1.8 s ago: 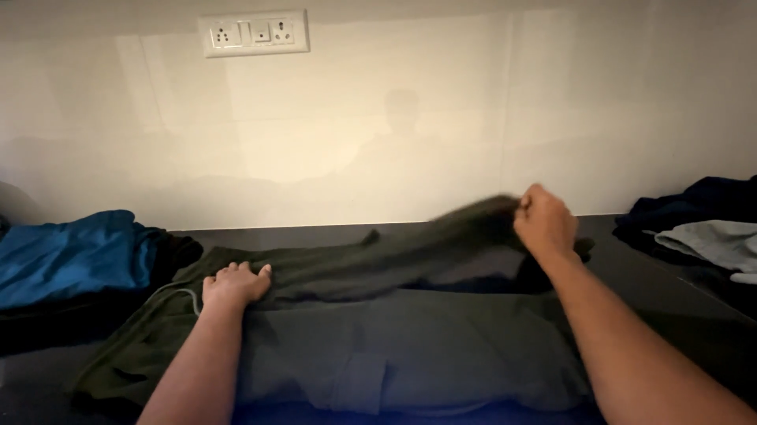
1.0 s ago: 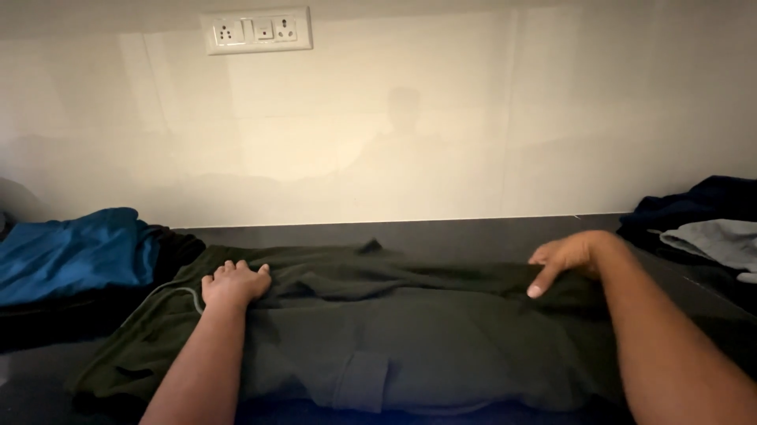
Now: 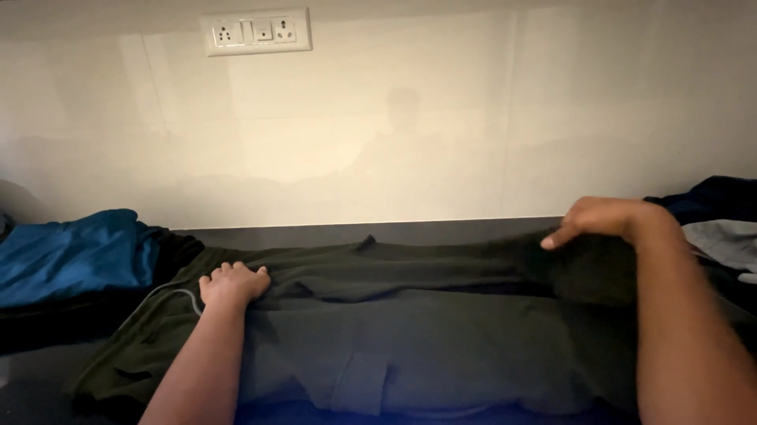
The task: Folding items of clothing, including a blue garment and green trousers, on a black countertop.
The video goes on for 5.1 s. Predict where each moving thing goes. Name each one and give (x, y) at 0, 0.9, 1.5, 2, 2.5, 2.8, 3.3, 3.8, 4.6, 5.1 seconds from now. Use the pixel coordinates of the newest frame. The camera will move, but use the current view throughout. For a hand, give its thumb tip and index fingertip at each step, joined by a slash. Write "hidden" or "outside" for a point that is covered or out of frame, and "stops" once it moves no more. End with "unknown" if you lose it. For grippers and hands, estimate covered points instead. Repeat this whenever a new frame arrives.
dark green trousers: (384, 321) (392, 318) (391, 316) (393, 316) (392, 315) (393, 314) (399, 314) (396, 315) (393, 314) (389, 311)
left hand: (264, 269)/(239, 266) (258, 267)/(233, 264) (282, 256)/(264, 254) (292, 267)/(269, 249) (288, 268)/(264, 248) (277, 263)/(248, 250) (232, 256)/(218, 259) (230, 272)/(210, 261) (211, 254)/(201, 250) (294, 265)/(282, 244)
right hand: (549, 249)/(565, 240) (661, 209)/(661, 214) (654, 234)/(665, 213) (636, 230)/(651, 213) (590, 260)/(616, 242) (600, 246)/(615, 240) (621, 262)/(654, 242) (621, 261)/(654, 242) (613, 246)/(643, 237) (572, 256)/(581, 237)

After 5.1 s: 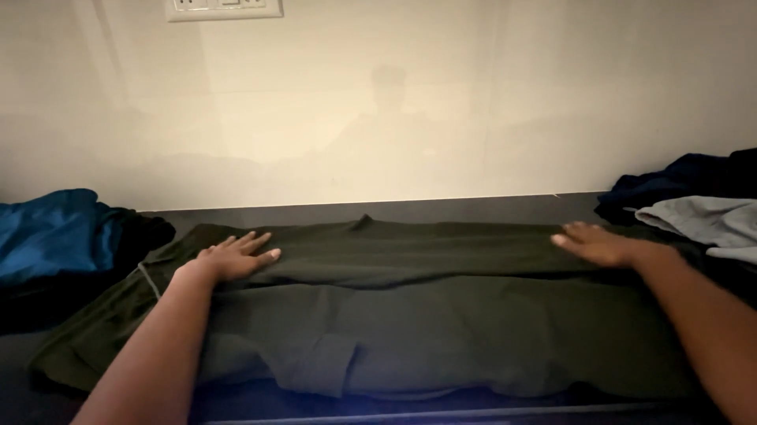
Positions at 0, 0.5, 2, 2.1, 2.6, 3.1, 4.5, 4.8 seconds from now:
left hand: (277, 256)/(265, 235) (283, 246)/(277, 223) (385, 252)/(367, 228) stops
right hand: (554, 244)/(563, 225) (536, 239)/(549, 216) (543, 247)/(550, 227) (568, 240)/(586, 226) (591, 237)/(612, 230) (555, 229)/(566, 211) (624, 226)/(646, 234) (638, 243)/(664, 235)

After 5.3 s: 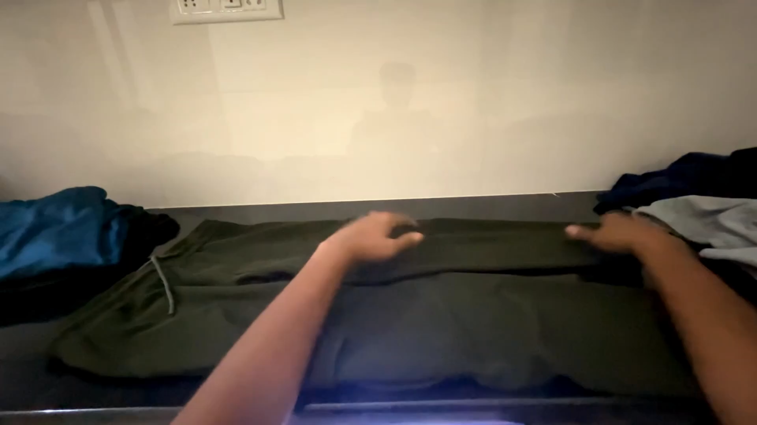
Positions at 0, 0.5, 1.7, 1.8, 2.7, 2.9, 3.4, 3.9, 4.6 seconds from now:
left hand: (414, 241)/(404, 224) (433, 260)/(423, 237) (261, 263)/(244, 263) (263, 264)/(245, 265) (322, 277)/(308, 251) (326, 271)/(314, 246) (331, 274)/(318, 275) stops
right hand: (577, 228)/(613, 227) (565, 230)/(590, 214) (627, 265)/(662, 271) (626, 264)/(658, 263) (599, 266)/(600, 257) (601, 269)/(604, 259) (598, 268)/(603, 259) stops

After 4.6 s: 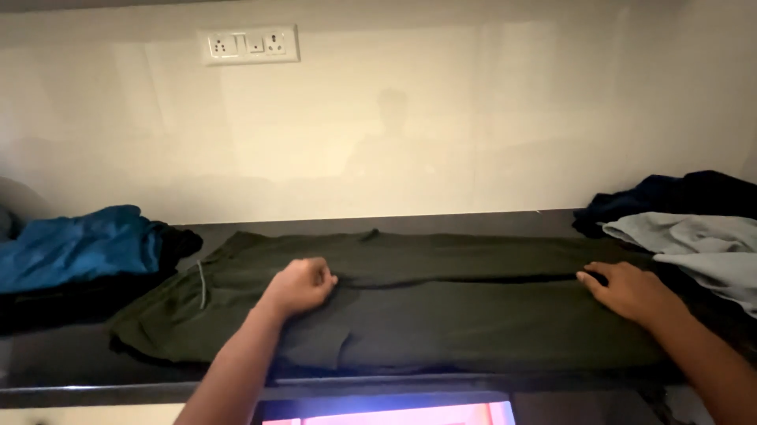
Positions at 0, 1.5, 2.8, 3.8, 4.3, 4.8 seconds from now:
dark green trousers: (387, 299) (387, 299) (393, 299) (394, 294) (394, 299) (389, 275)
left hand: (334, 277)/(323, 281) (342, 270)/(330, 275) (404, 358)/(401, 336) (351, 344)/(317, 319) (269, 343)/(303, 316) (303, 261)/(302, 251)
right hand: (580, 276)/(590, 269) (563, 272)/(570, 275) (491, 358)/(477, 344) (581, 353)/(586, 333) (603, 316)/(609, 311) (539, 244)/(543, 245)

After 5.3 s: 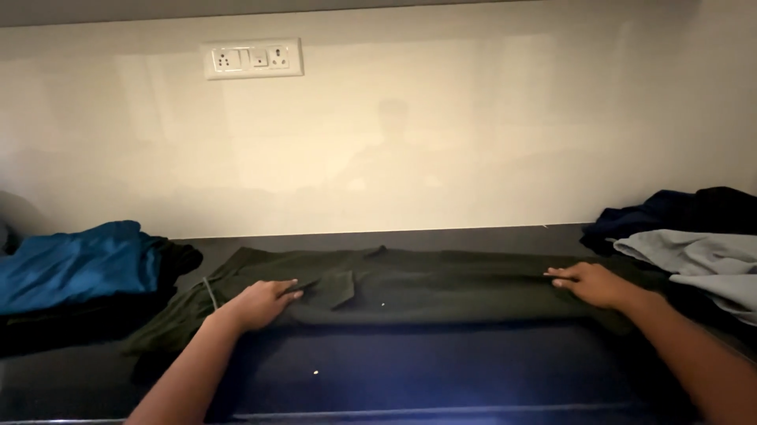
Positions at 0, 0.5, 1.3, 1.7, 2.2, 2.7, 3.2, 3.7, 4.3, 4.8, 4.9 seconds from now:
dark green trousers: (390, 290) (391, 309) (391, 328) (389, 329) (393, 322) (398, 308) (405, 306) (408, 299) stops
left hand: (297, 296)/(295, 285) (287, 321)/(291, 300) (282, 340)/(255, 335) (221, 348)/(218, 333) (245, 285)/(240, 277) (250, 236)/(251, 230) (369, 290)/(352, 286) (361, 320)/(362, 304) (411, 305)/(401, 300) (343, 322)/(350, 306) (321, 315)/(322, 304)
right hand: (555, 283)/(549, 272) (578, 302)/(571, 291) (603, 314)/(645, 312) (660, 339)/(672, 331) (635, 293)/(637, 284) (637, 254)/(633, 250) (640, 271)/(645, 259) (651, 257)/(652, 244) (646, 273)/(654, 265) (647, 274)/(658, 269) (647, 272)/(660, 267)

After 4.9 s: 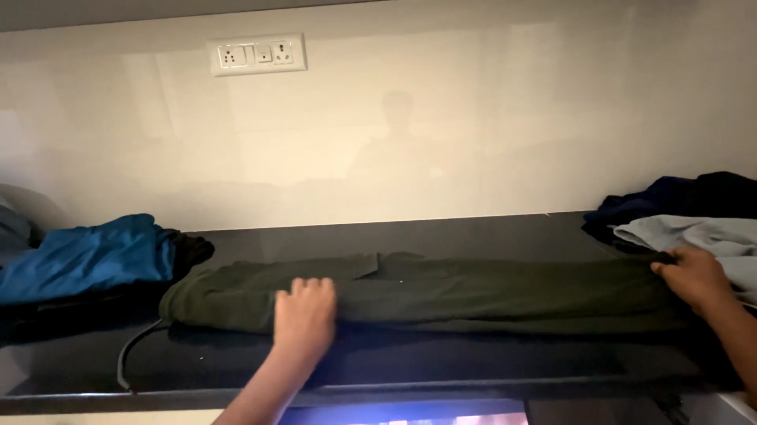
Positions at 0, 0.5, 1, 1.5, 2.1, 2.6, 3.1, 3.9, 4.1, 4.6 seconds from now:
dark green trousers: (409, 294) (409, 302) (407, 302) (411, 311) (411, 314) (412, 312) (417, 312) (425, 308) stops
left hand: (320, 308)/(321, 296) (289, 341)/(273, 316) (287, 342)/(291, 309) (286, 367)/(312, 328) (291, 380)/(335, 338) (304, 335)/(300, 315) (215, 296)/(187, 296) (222, 271)/(210, 277) (222, 265)/(209, 264) (212, 276)/(190, 273)
right hand: (654, 265)/(667, 260) (655, 257)/(667, 245) (660, 275)/(678, 274) (671, 261)/(690, 255) (634, 285)/(670, 293) (658, 284)/(685, 291) (678, 281)/(701, 285) (705, 278)/(729, 280) (717, 278)/(733, 284) (700, 273)/(715, 273)

